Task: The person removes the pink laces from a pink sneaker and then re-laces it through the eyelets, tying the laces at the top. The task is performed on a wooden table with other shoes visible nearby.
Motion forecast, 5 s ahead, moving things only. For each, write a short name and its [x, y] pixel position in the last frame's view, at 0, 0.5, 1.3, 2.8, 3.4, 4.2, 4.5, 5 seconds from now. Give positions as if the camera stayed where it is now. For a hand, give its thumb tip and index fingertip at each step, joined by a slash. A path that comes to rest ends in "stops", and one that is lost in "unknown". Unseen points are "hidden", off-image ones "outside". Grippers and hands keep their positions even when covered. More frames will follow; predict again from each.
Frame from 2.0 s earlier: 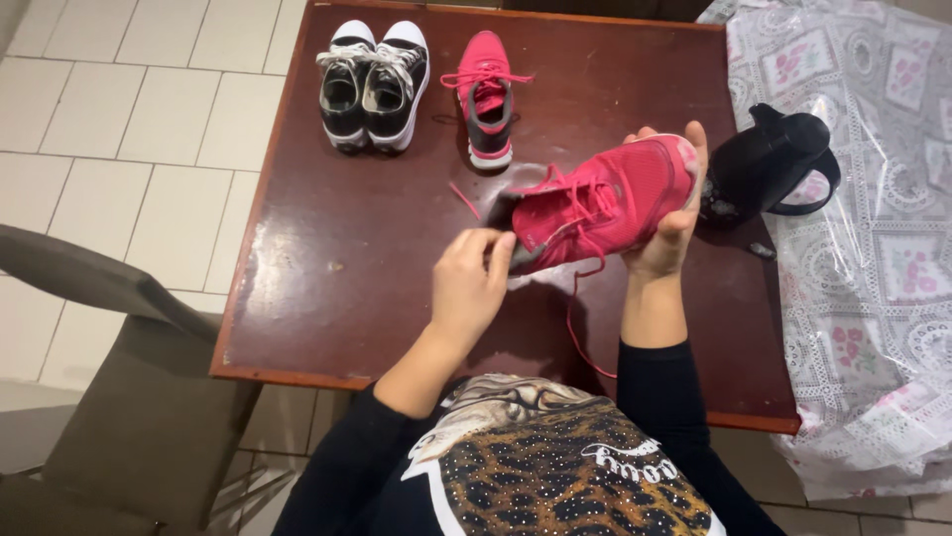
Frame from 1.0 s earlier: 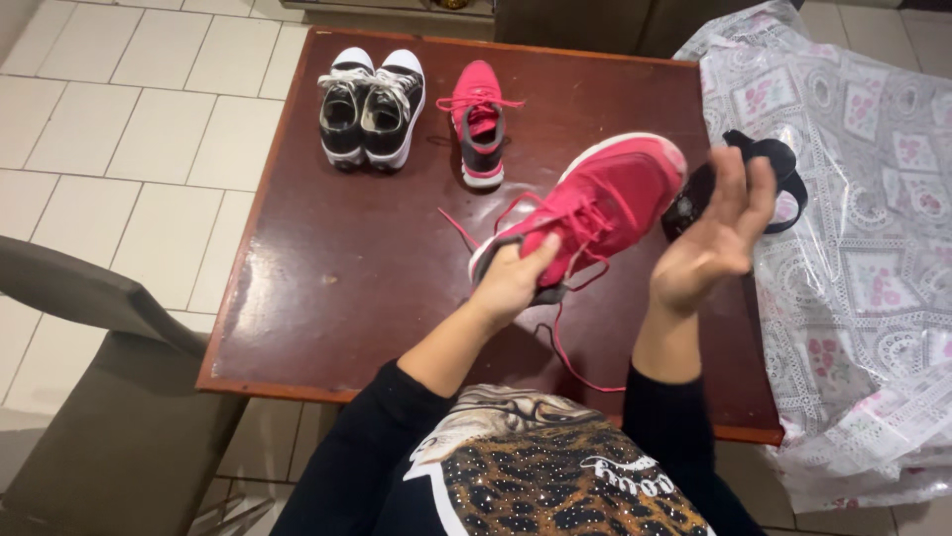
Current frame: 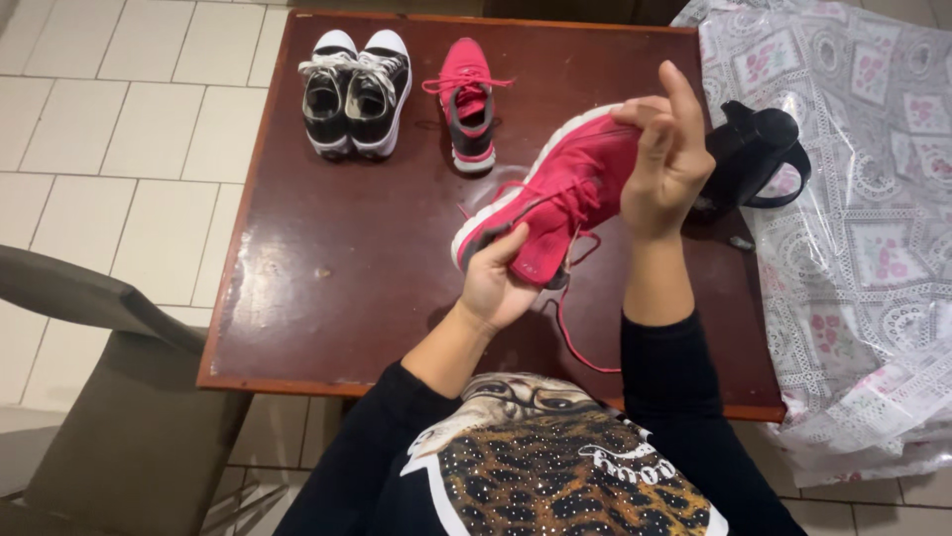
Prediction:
pink sneaker: [562, 197] [541, 234] [517, 249] [498, 287] [498, 287] [497, 282] [496, 285] [532, 218]
pink shoelace: [577, 205] [549, 235] [518, 243] [503, 262] [504, 270] [498, 264] [498, 265] [532, 199]
left hand: [519, 225]/[547, 213] [491, 208]/[558, 216] [487, 239]/[517, 231] [338, 256]/[338, 236] [528, 304]/[528, 309] [515, 294]/[514, 280] [490, 285]/[477, 263] [499, 217]/[492, 200]
right hand: [661, 121]/[669, 64] [563, 118]/[601, 81] [574, 246]/[554, 248] [747, 247]/[694, 244] [659, 236]/[613, 219] [530, 289]/[524, 302] [537, 281]/[525, 288] [586, 233]/[575, 210]

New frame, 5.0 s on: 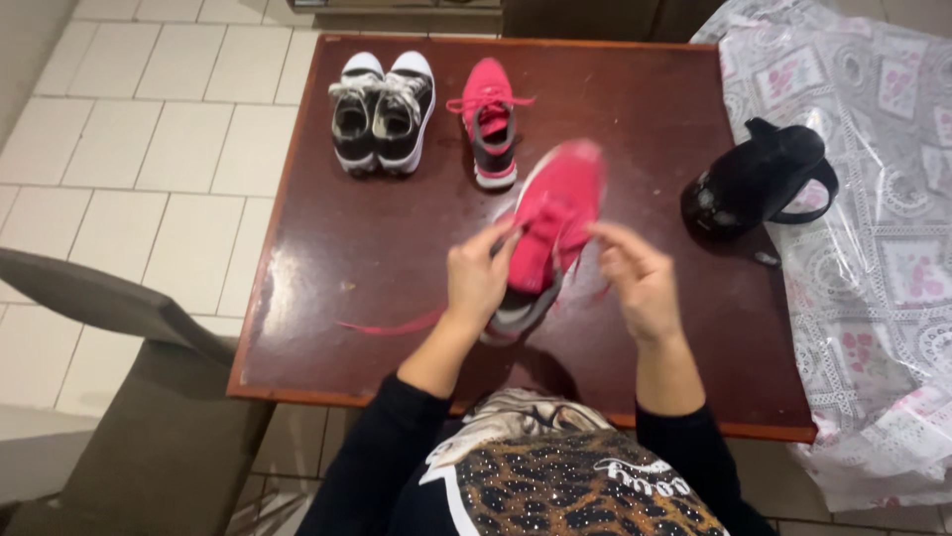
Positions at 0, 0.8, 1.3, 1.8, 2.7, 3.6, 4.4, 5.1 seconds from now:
pink sneaker: [547, 238] [602, 211] [590, 213] [526, 291] [525, 316] [522, 313] [521, 300] [527, 297]
pink shoelace: [547, 220] [587, 206] [582, 208] [526, 270] [516, 293] [476, 302] [506, 283] [511, 288]
left hand: [516, 237]/[509, 221] [532, 211]/[544, 202] [538, 218]/[540, 206] [504, 276]/[498, 271] [505, 281]/[500, 287] [153, 369]/[160, 362] [494, 292]/[484, 278] [508, 300]/[498, 304]
right hand: [600, 253]/[589, 231] [541, 300]/[562, 237] [530, 301]/[552, 235] [514, 306]/[509, 282] [526, 282]/[519, 270] [534, 275]/[516, 279] [517, 297]/[505, 287] [552, 277]/[543, 260]

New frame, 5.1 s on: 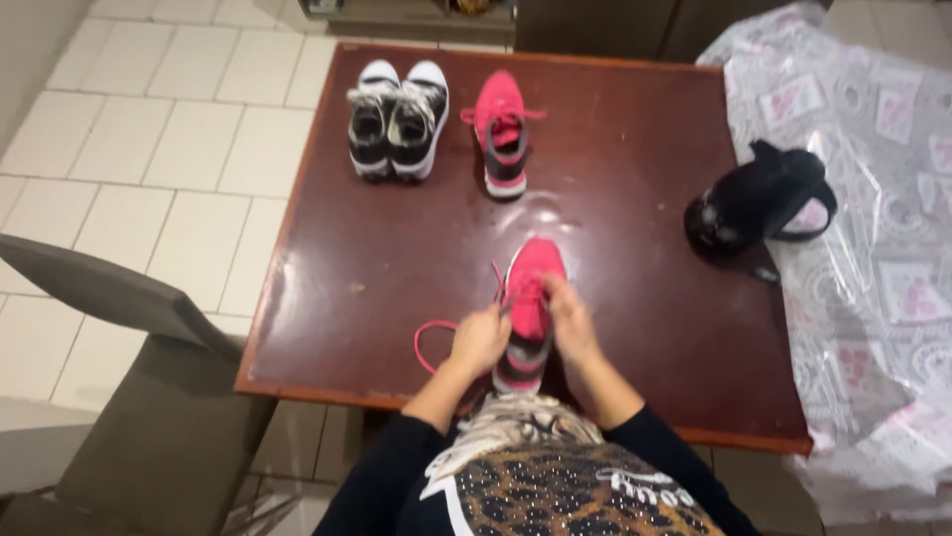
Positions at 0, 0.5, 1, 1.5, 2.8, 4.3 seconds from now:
pink sneaker: [528, 310] [646, 235] [627, 244] [589, 254] [521, 286] [520, 308]
pink shoelace: [513, 301] [627, 235] [604, 243] [578, 247] [509, 280] [507, 296]
left hand: [510, 313]/[499, 316] [559, 290]/[570, 251] [529, 259]/[521, 260] [529, 249]/[539, 253] [512, 293]/[497, 300] [502, 294]/[494, 308]
right hand: [554, 292]/[546, 274] [749, 298]/[671, 187] [719, 269]/[648, 183] [679, 251]/[609, 193] [524, 313]/[522, 318] [530, 346]/[529, 336]

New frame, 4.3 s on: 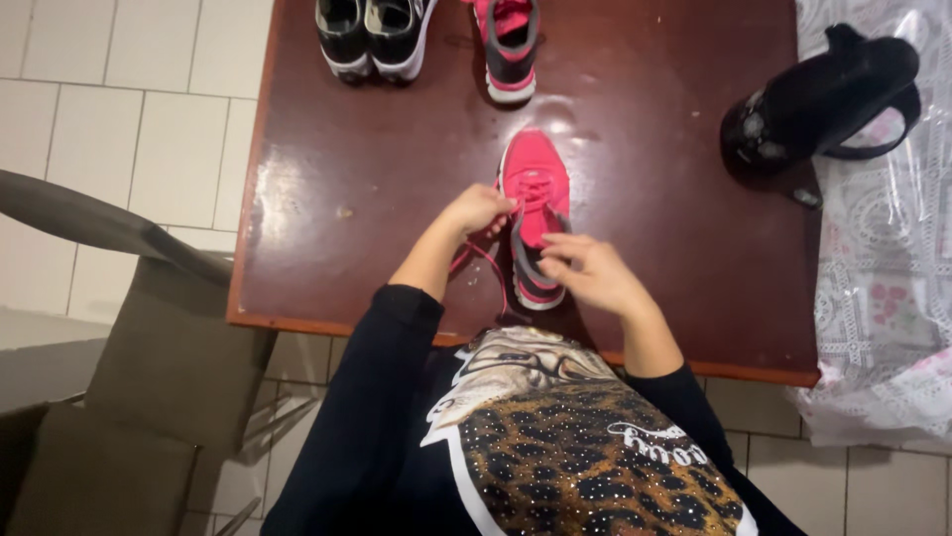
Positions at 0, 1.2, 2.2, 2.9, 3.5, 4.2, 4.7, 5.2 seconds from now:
pink sneaker: [535, 216] [532, 235] [531, 229] [539, 145] [544, 206] [544, 210] stops
pink shoelace: [521, 203] [496, 225] [517, 212] [534, 133] [513, 197] stops
left hand: [515, 201]/[507, 217] [362, 242]/[377, 208] [537, 228]/[542, 220] [566, 166]/[561, 158] [555, 207]/[561, 204] [562, 208]/[562, 203] [541, 217]/[533, 197] [539, 221]/[530, 200]
right hand: [547, 265]/[546, 253] [538, 273]/[537, 233] [550, 260]/[554, 231] [648, 250]/[581, 170] [581, 233]/[562, 212] [593, 215]/[566, 203] [581, 222]/[566, 204] [585, 212]/[562, 208]

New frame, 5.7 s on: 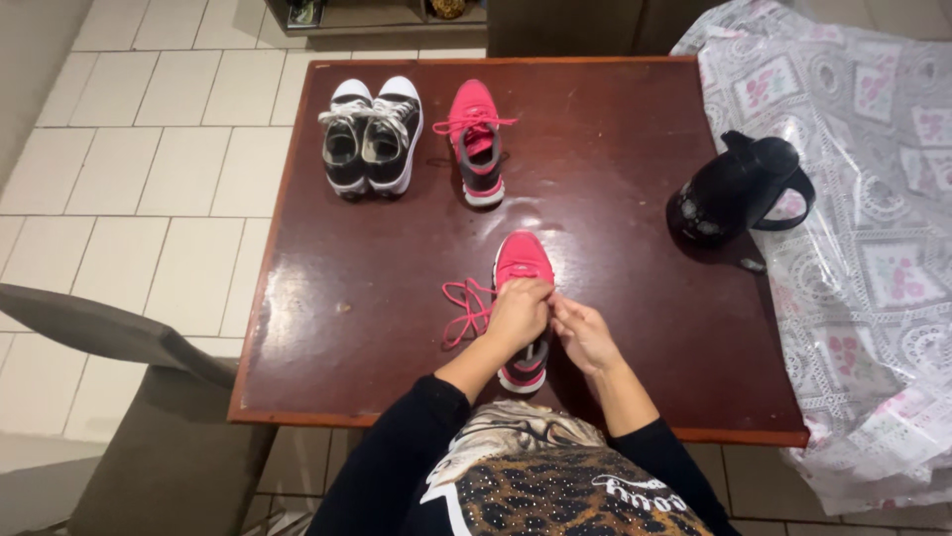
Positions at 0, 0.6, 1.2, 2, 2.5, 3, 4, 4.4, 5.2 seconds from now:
pink sneaker: [524, 307] [531, 304] [533, 310] [540, 309] [552, 279] [513, 175] [570, 212] [551, 220] [562, 155]
pink shoelace: [483, 304] [490, 295] [565, 276] [552, 292] [554, 283] [517, 175] [580, 216] [551, 224] [562, 167]
left hand: [543, 301]/[552, 291] [550, 301]/[553, 294] [560, 291]/[554, 293] [543, 333]/[546, 285] [510, 297]/[517, 266] [482, 222]/[476, 187] [568, 311]/[560, 274] [543, 270]/[552, 264] [505, 210]/[528, 177]
right hand: [558, 310]/[544, 299] [631, 311]/[577, 296] [783, 347]/[751, 329] [589, 304]/[575, 293] [666, 302]/[637, 307] [637, 279]/[627, 257] [609, 313]/[587, 255] [583, 331]/[573, 268] [620, 327]/[556, 270]

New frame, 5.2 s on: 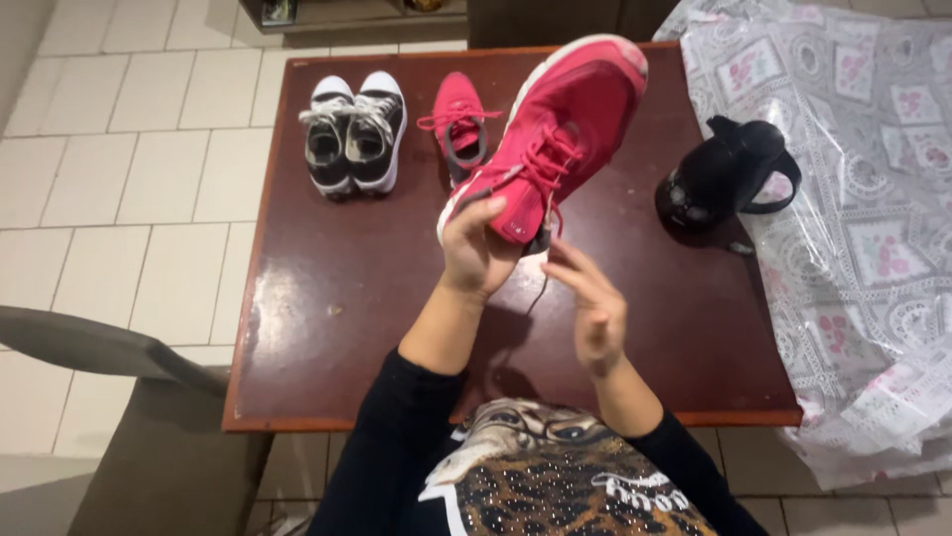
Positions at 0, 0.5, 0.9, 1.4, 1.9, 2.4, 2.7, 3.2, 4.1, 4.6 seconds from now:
pink sneaker: [547, 146] [500, 239] [512, 226] [536, 171] [511, 232] [518, 291] [513, 295] [515, 305] [537, 298] [540, 304]
pink shoelace: [547, 158] [520, 244] [520, 235] [528, 196] [511, 232] [516, 278] [512, 278] [516, 285] [528, 282] [533, 287]
left hand: [493, 204]/[514, 170] [514, 282]/[527, 260] [509, 273]/[515, 246] [477, 225]/[509, 188] [484, 241]/[514, 227] [491, 273]/[521, 268] [488, 292]/[468, 280] [492, 307]/[477, 317] [391, 268]/[387, 279] [305, 340]/[301, 339]
right hand: [613, 314]/[547, 262] [595, 304]/[565, 233] [579, 287]/[556, 216] [583, 239]/[587, 149] [579, 223]/[560, 190] [547, 277]/[539, 280] [551, 271]/[540, 278] [571, 273]/[559, 278] [694, 257]/[665, 263] [783, 276]/[755, 264]

